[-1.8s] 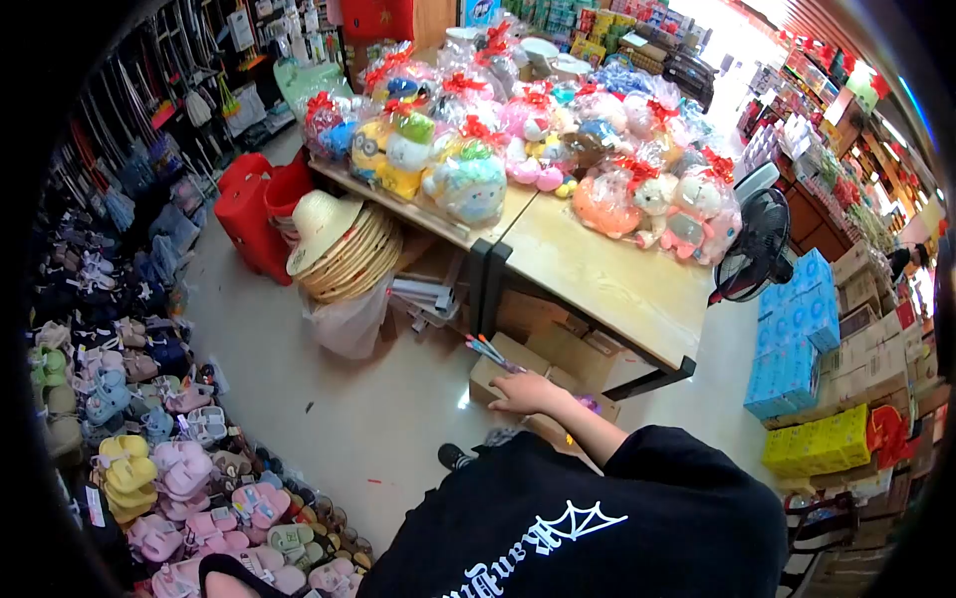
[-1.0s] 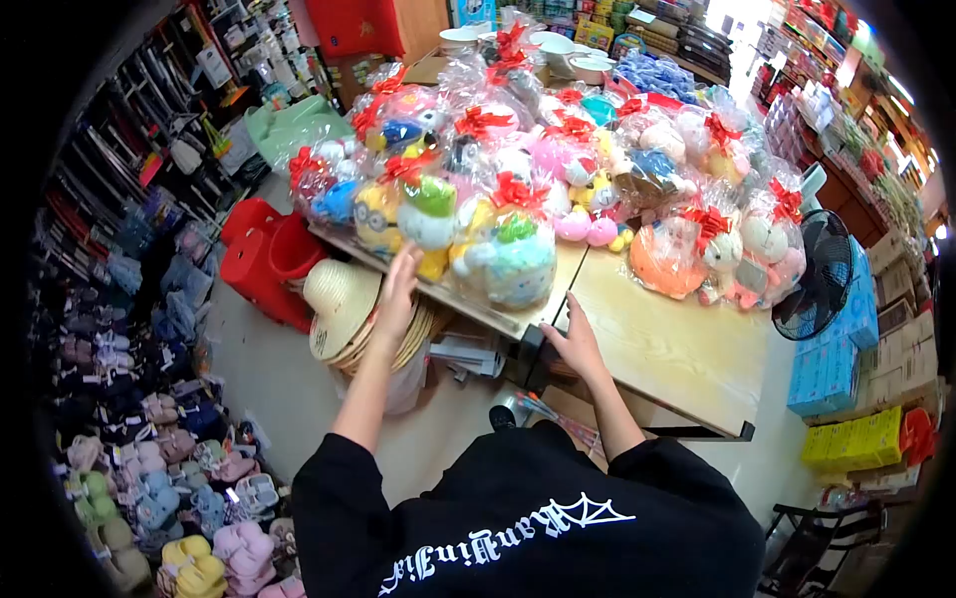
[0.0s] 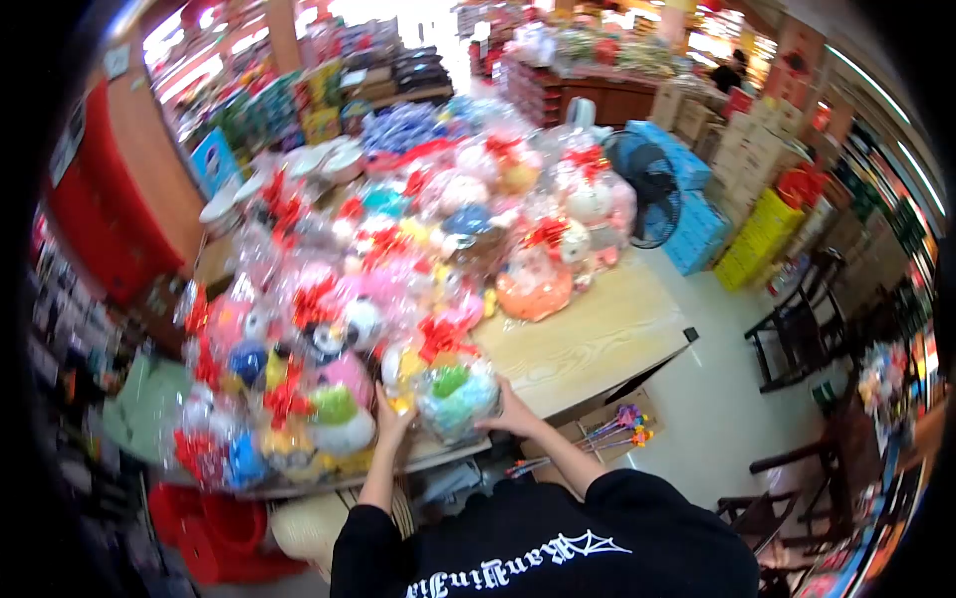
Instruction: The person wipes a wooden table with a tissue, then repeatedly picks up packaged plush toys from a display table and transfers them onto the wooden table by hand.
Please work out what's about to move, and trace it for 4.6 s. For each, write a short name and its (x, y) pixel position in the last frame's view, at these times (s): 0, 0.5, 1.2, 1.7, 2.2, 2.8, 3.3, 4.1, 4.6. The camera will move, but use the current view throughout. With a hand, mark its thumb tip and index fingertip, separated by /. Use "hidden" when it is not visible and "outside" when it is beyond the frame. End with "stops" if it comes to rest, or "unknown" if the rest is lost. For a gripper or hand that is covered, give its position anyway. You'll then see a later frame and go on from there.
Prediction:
wrapped blue-green and yellow plush toys: (442, 386) (491, 394) (727, 530) (766, 588) (804, 536) (831, 448) (864, 417) (871, 386) (870, 372)
left hand: (416, 409)/(376, 381) (448, 417)/(435, 382) (706, 540)/(713, 517) (759, 583)/(764, 569) (806, 525)/(811, 512) (818, 445)/(821, 434) (853, 416)/(854, 404) (863, 386)/(860, 380) (864, 368)/(861, 366)
right hand: (476, 426)/(491, 373) (525, 446)/(559, 389) (716, 586)/(747, 558) outside (783, 575)/(788, 565) (834, 483)/(838, 477) (866, 448)/(872, 439) (876, 409)/(877, 410) (876, 389)/(874, 396)

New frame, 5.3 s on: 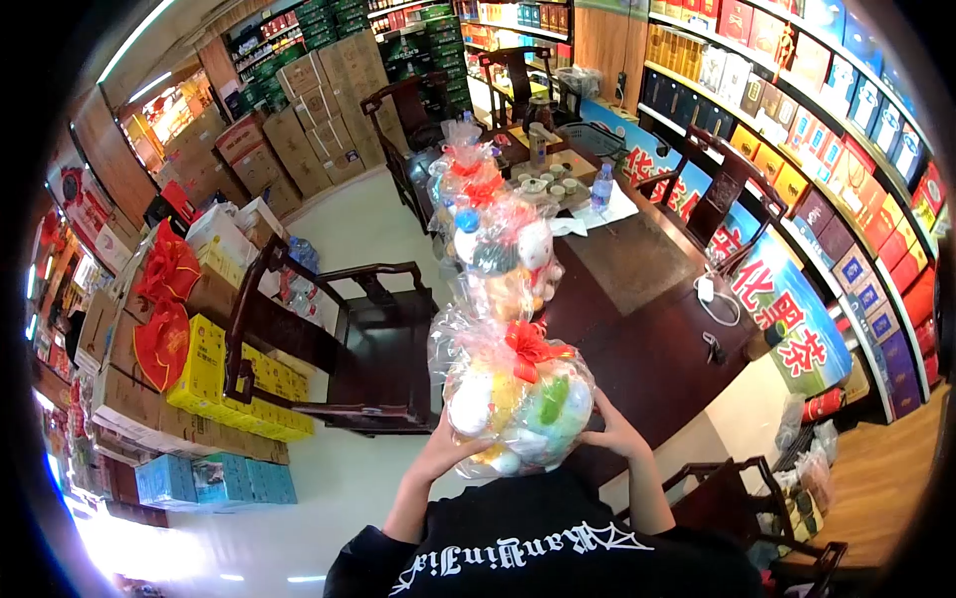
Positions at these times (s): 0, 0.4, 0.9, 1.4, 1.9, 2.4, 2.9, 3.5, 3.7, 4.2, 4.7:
wrapped blue-green and yellow plush toys: (517, 401) (550, 376) (543, 315) (541, 316) (541, 324) (531, 327) stops
left hand: (493, 444)/(463, 389) (522, 411)/(521, 382) (514, 334)/(508, 307) (510, 331)/(520, 323) (498, 354)/(484, 349) (390, 463)/(390, 476) outside outside outside unknown
right hand: (578, 438)/(581, 381) (595, 414)/(600, 367) (562, 352)/(586, 320) (558, 347)/(591, 326) (561, 352)/(600, 342) (531, 350)/(535, 324) (371, 488)/(354, 474) outside outside unknown

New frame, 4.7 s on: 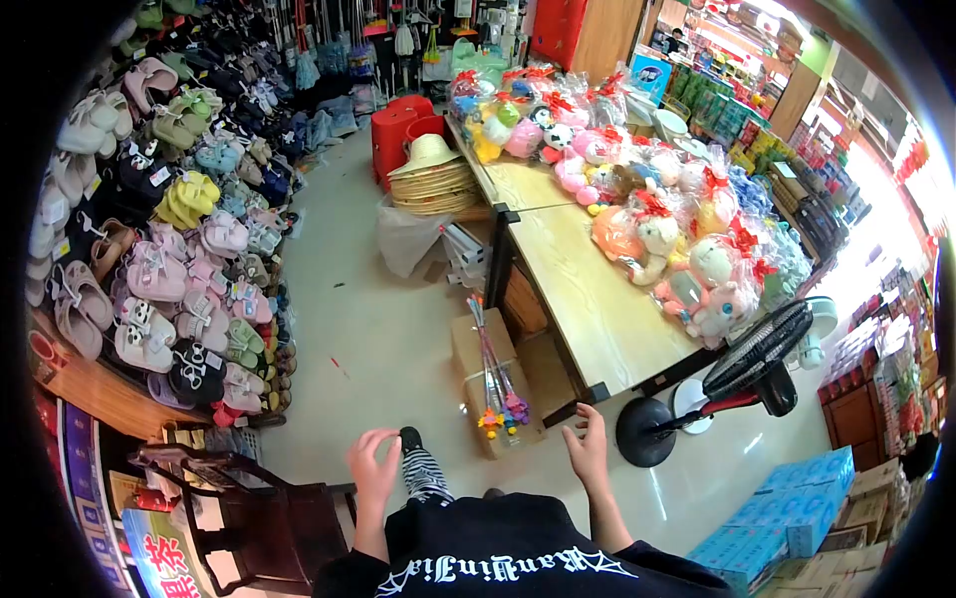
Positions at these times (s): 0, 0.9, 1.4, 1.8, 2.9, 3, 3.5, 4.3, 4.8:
wrapped Minion and green-capped plush toys: (494, 129) (494, 129) (494, 129) (494, 129) (495, 125) (498, 127) (482, 171) (256, 337) (264, 415)
left hand: (396, 445)/(393, 438) (286, 269)/(299, 274) (324, 177)/(316, 154) (407, 147)/(402, 122) (475, 113)/(482, 108) (475, 113)/(482, 109) (466, 127)/(485, 127) (291, 294)/(303, 325) (302, 372)/(322, 410)
right hand: (566, 431)/(581, 406) (429, 279)/(441, 281) (454, 165)/(464, 140) (493, 172)/(519, 169) (487, 135)/(506, 143) (487, 139)/(504, 146) (448, 198)/(468, 212) (237, 314)/(223, 341) (231, 380)/(214, 411)

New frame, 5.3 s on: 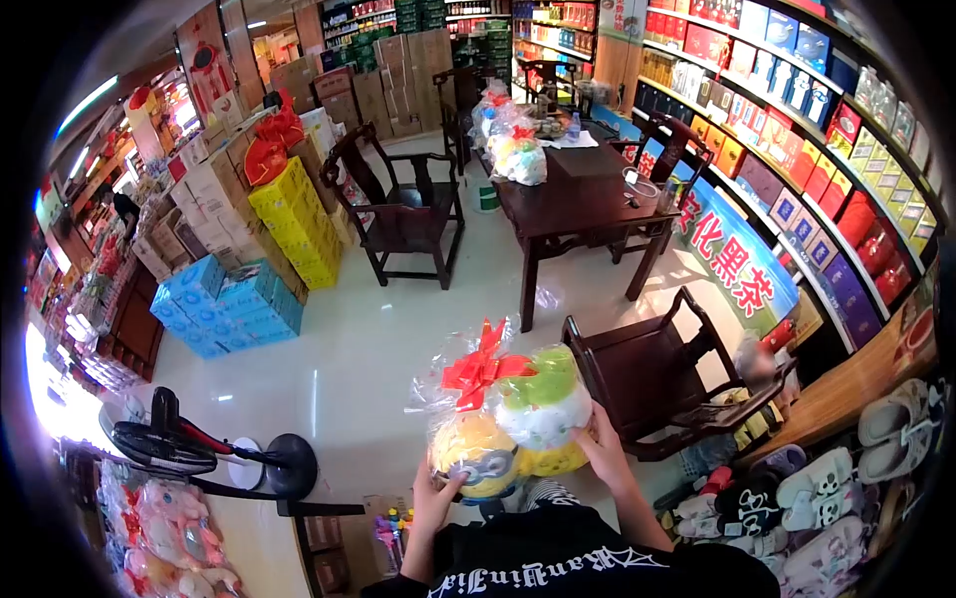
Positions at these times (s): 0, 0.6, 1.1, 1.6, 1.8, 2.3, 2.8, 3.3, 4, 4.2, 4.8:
wrapped Minion and green-capped plush toys: (508, 422) (500, 267) (523, 226) (511, 177) (510, 181) (530, 160) (528, 166) hidden hidden hidden hidden
left hand: (466, 477)/(442, 443) (477, 320)/(452, 302) (501, 264)/(479, 241) (482, 198)/(468, 180) (484, 202)/(474, 188) (509, 172)/(496, 160) (514, 184)/(493, 180) (481, 226)/(458, 239) (442, 358)/(426, 380) (503, 427)/(495, 448) (536, 523)/(532, 536)
right hand: (572, 431)/(582, 400) (546, 261)/(548, 238) (564, 233)/(568, 225) (539, 185)/(549, 181) (535, 182)/(545, 181) (554, 159)/(562, 162) (551, 167)/(559, 168) (526, 211)/(528, 216) (412, 241)/(406, 245) (388, 286)/(379, 292) (364, 453)/(352, 461)

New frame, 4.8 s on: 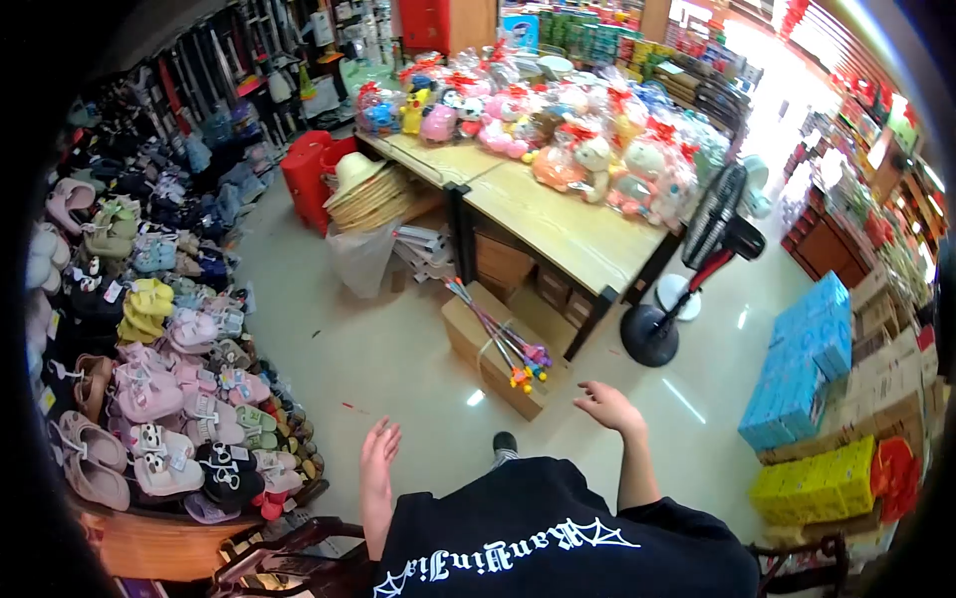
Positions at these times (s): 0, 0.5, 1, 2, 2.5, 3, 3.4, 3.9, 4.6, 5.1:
wrapped panda and pink plush toys: (451, 114) (451, 114) (451, 114) (451, 114) (451, 114) (454, 112) (437, 117) (446, 128) (380, 236) (330, 334)
left hand: (384, 431)/(387, 418) (363, 371)/(357, 369) (294, 278)/(291, 278) (355, 161)/(350, 161) (408, 120)/(406, 118) (430, 112)/(423, 112) (418, 126)/(414, 114) (426, 131)/(432, 130) (407, 202)/(411, 215) (378, 294)/(379, 308)
right hand: (578, 402)/(584, 386) (478, 292)/(480, 281) (443, 255)/(451, 249) (452, 169)/(463, 166) (449, 124)/(461, 124) (474, 108)/(492, 113) (453, 117)/(466, 122) (437, 123)/(460, 127) (332, 238)/(343, 277) (295, 308)/(275, 368)

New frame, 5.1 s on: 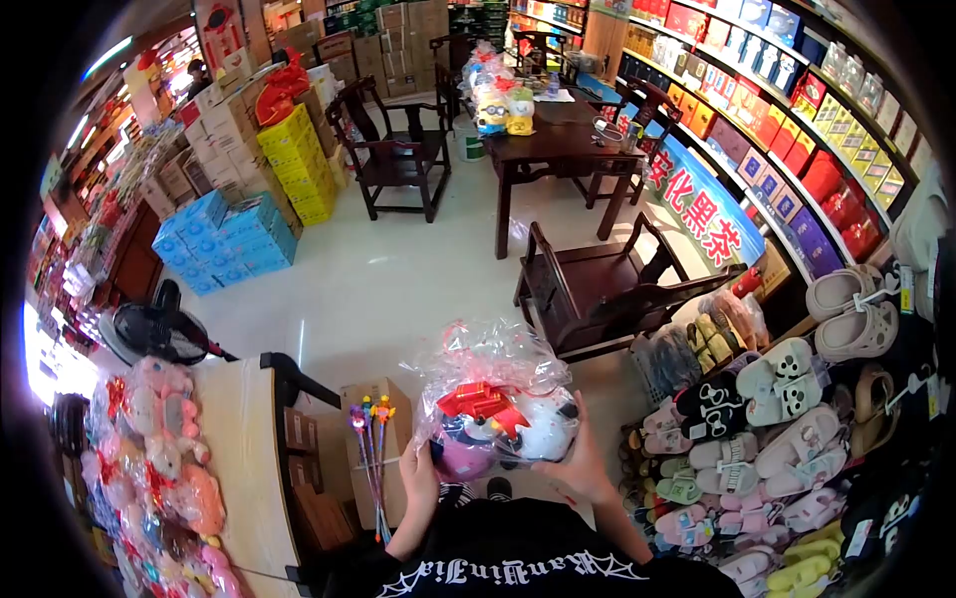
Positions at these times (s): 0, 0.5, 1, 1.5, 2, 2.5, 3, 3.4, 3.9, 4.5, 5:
wrapped panda and pink plush toys: (497, 420) (451, 297) (411, 242) (441, 161) (489, 151) (499, 117) (504, 117) (513, 120) stops
left hand: (422, 440)/(431, 431) (395, 315)/(403, 309) (370, 268)/(376, 278) (404, 177)/(408, 186) (455, 155)/(455, 162) (471, 116)/(471, 121) (479, 116)/(480, 123) (492, 118)/(481, 118) (500, 121)/(492, 129) (466, 144)/(457, 156) (422, 218)/(422, 225)
right hand: (533, 466)/(578, 395) (485, 316)/(518, 264) (434, 245)/(459, 210) (465, 155)/(481, 134) (506, 150)/(524, 135) (510, 118)/(530, 101) (516, 113)/(532, 100) (528, 117)/(540, 109) (533, 113)/(538, 110) (528, 122)/(536, 133) (448, 134)/(445, 142)

